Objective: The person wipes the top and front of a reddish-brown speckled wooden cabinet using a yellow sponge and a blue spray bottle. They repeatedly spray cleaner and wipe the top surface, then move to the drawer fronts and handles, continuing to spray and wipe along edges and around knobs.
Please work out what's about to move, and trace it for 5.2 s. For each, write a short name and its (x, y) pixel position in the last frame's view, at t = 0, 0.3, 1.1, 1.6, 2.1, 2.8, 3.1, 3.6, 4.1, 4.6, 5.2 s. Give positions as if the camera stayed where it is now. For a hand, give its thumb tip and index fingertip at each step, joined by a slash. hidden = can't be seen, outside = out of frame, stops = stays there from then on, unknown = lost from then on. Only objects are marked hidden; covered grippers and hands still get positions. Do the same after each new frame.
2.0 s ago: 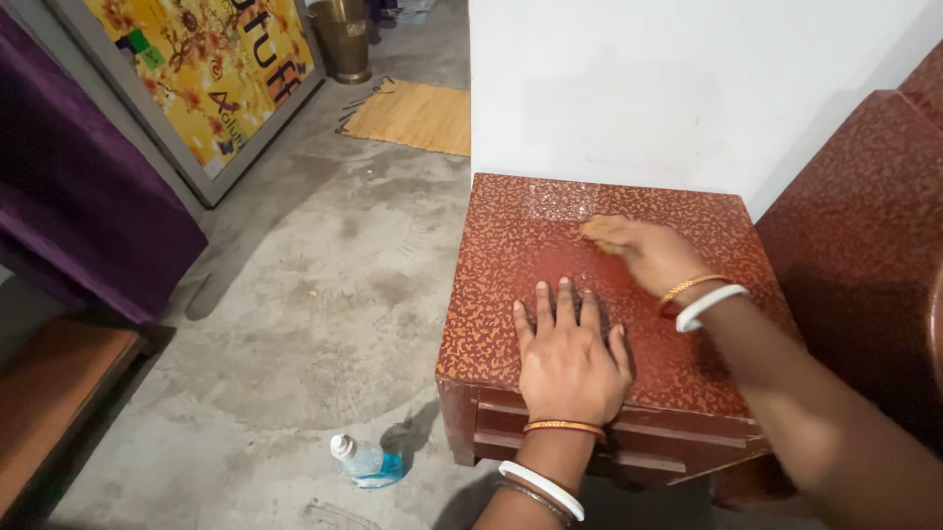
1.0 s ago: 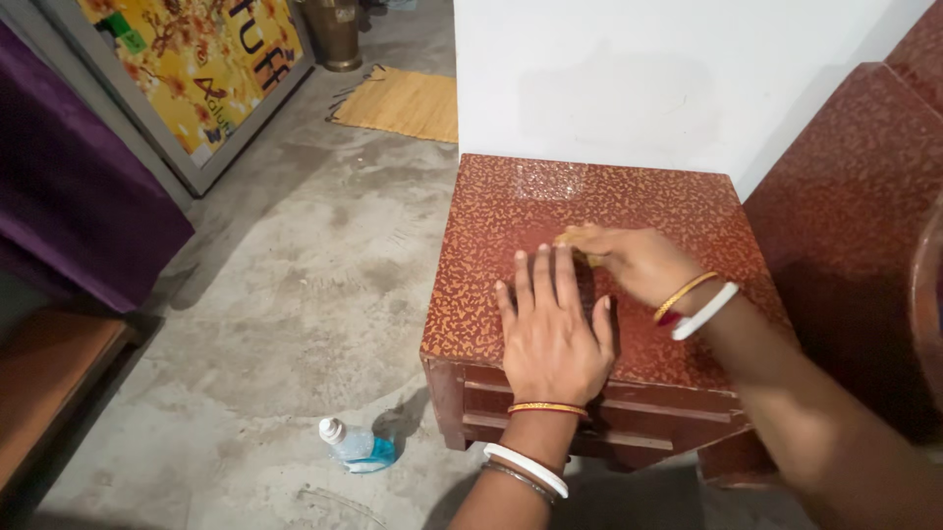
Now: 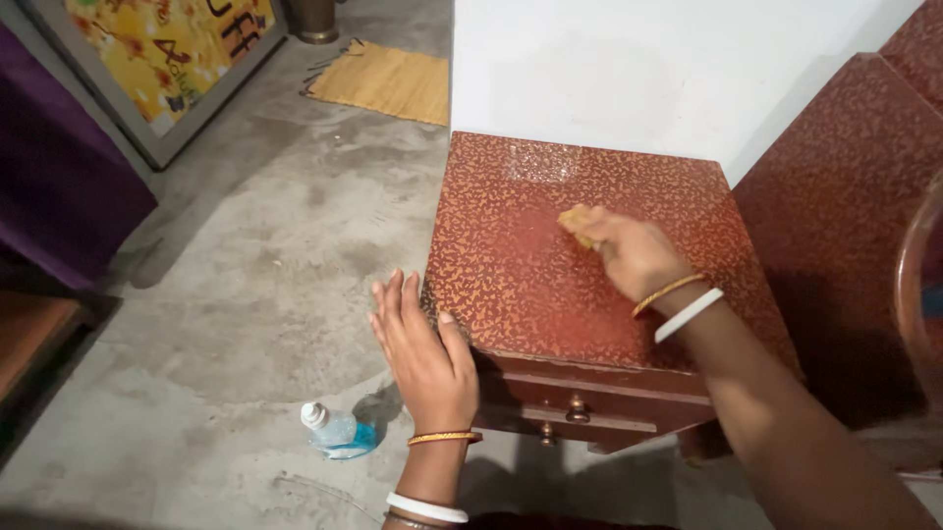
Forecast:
small yellow sponge: (578, 224) (517, 239) (450, 270) (454, 176) (433, 299) (436, 312) (490, 316) (568, 317) (562, 308) (672, 305) (536, 267)
left hand: (445, 311)/(412, 271) (437, 322)/(416, 274) (435, 317)/(423, 289) (438, 319)/(426, 291) (414, 324)/(394, 286) (419, 326)/(417, 285) stops
right hand: (613, 243)/(570, 227) (553, 254)/(504, 235) (499, 284)/(440, 269) (482, 189)/(436, 176) (482, 308)/(426, 301) (475, 342)/(437, 320) (531, 344)/(481, 321) (609, 353)/(561, 320) (610, 344)/(561, 318) (694, 339)/(652, 300) (564, 299)/(524, 272)

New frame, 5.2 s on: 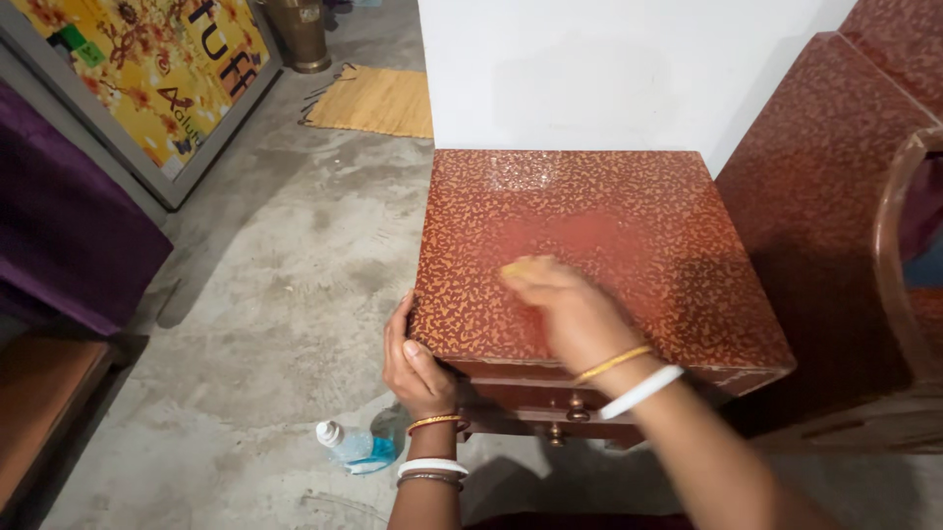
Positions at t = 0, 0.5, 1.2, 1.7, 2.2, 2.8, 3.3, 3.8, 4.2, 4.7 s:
small yellow sponge: (519, 272) (577, 242) (564, 233) (481, 240) (587, 222) (584, 209) (524, 256) (602, 199) (544, 228) (558, 145)
left hand: (410, 338)/(408, 296) (407, 337)/(404, 294) (408, 335)/(405, 292) (405, 336)/(402, 292) (407, 335)/(405, 292) (407, 334)/(407, 294) (409, 338)/(408, 297) (420, 332)/(399, 293) (558, 275)/(529, 224) (567, 284)/(534, 245)
right hand: (549, 301)/(508, 278) (612, 275)/(570, 237) (596, 257)/(549, 229) (505, 268)/(471, 238) (613, 237)/(574, 216) (600, 227)/(569, 206) (566, 273)/(512, 259) (622, 219)/(590, 196) (569, 241)/(533, 223) (569, 154)/(554, 148)

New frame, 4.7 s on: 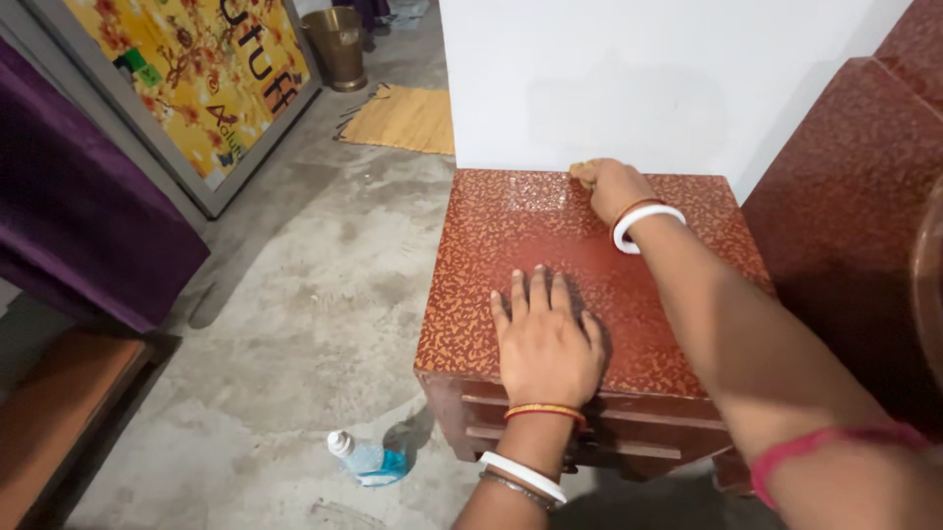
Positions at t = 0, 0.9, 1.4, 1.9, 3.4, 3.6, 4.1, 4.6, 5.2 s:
small yellow sponge: (582, 172) (574, 175) (585, 222) (569, 172) (573, 227) (567, 193) (573, 201) (497, 226) (597, 236)
right hand: (593, 181)/(578, 175) (582, 181)/(558, 168) (607, 234)/(573, 215) (576, 177)/(559, 173) (582, 231)/(580, 225) (570, 197)/(565, 194) (579, 208)/(569, 201) (507, 228)/(492, 224) (605, 236)/(598, 227)

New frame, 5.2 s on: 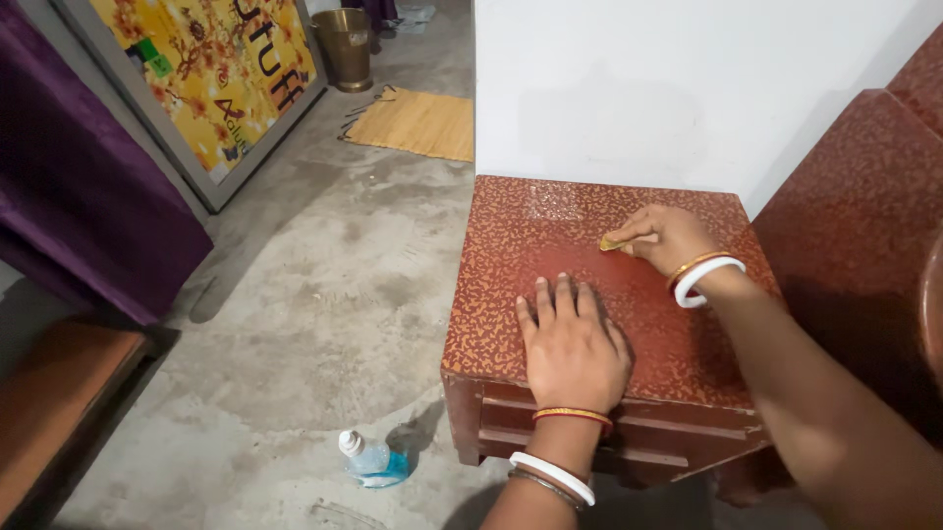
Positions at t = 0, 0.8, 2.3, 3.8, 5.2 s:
small yellow sponge: (611, 243) (642, 253) (600, 231) (573, 225) (565, 179)
right hand: (619, 244)/(613, 235) (652, 253)/(636, 251) (610, 234)/(597, 230) (588, 225)/(569, 222) (571, 182)/(559, 178)

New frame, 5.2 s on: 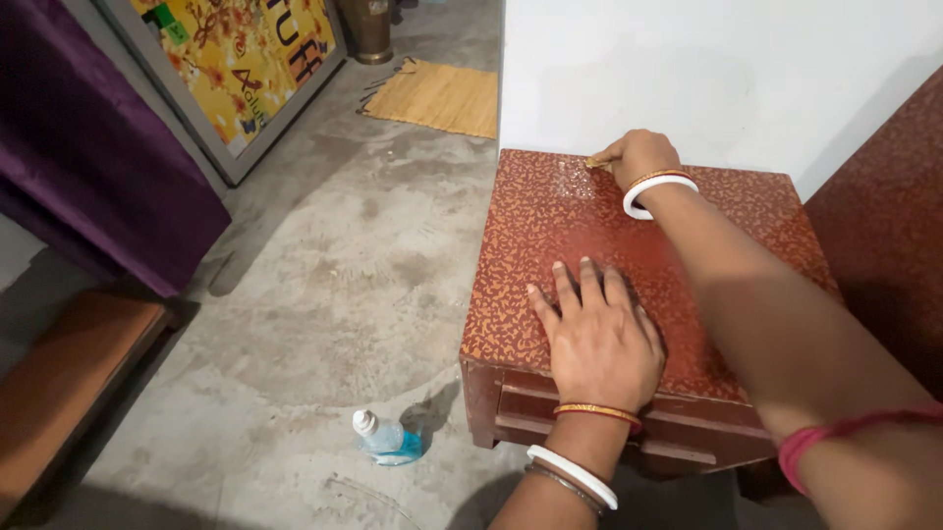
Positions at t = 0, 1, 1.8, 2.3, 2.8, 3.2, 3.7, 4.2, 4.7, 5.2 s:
small yellow sponge: (598, 162) (589, 175) (586, 162) (584, 188) (577, 182) (572, 194) (562, 184) (552, 167) (504, 153) (572, 163)
right hand: (604, 165)/(591, 160) (602, 180)/(584, 175) (598, 167)/(582, 164) (597, 192)/(584, 187) (585, 189)/(572, 187) (584, 197)/(572, 195) (584, 185)/(556, 183) (571, 166)/(547, 166) (528, 156)/(496, 148) (590, 169)/(563, 157)

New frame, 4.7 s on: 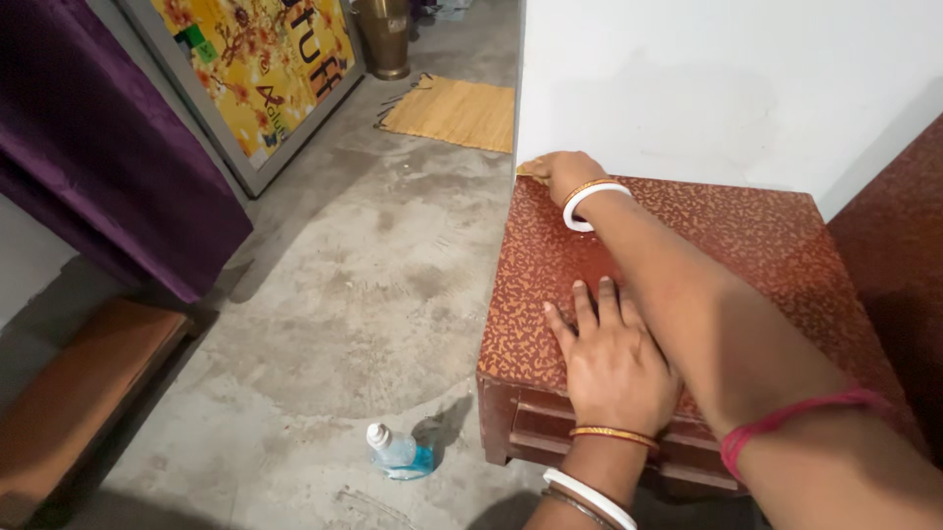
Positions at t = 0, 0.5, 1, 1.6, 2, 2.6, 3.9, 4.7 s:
small yellow sponge: (529, 171) (597, 181) (552, 218) (648, 264) (511, 297) (698, 349) (704, 344) (660, 330)
left hand: (654, 335)/(616, 284) (661, 332)/(627, 290) (657, 328)/(627, 291) (631, 332)/(627, 289) (503, 338)/(486, 299) (495, 342)/(487, 302) (503, 338)/(491, 297) (494, 338)/(479, 300)
right hand: (553, 174)/(521, 166) (615, 186)/(589, 174) (572, 221)/(542, 216) (675, 280)/(644, 264) (552, 311)/(504, 297) (746, 372)/(689, 342) (754, 393)/(704, 338) (681, 359)/(649, 327)

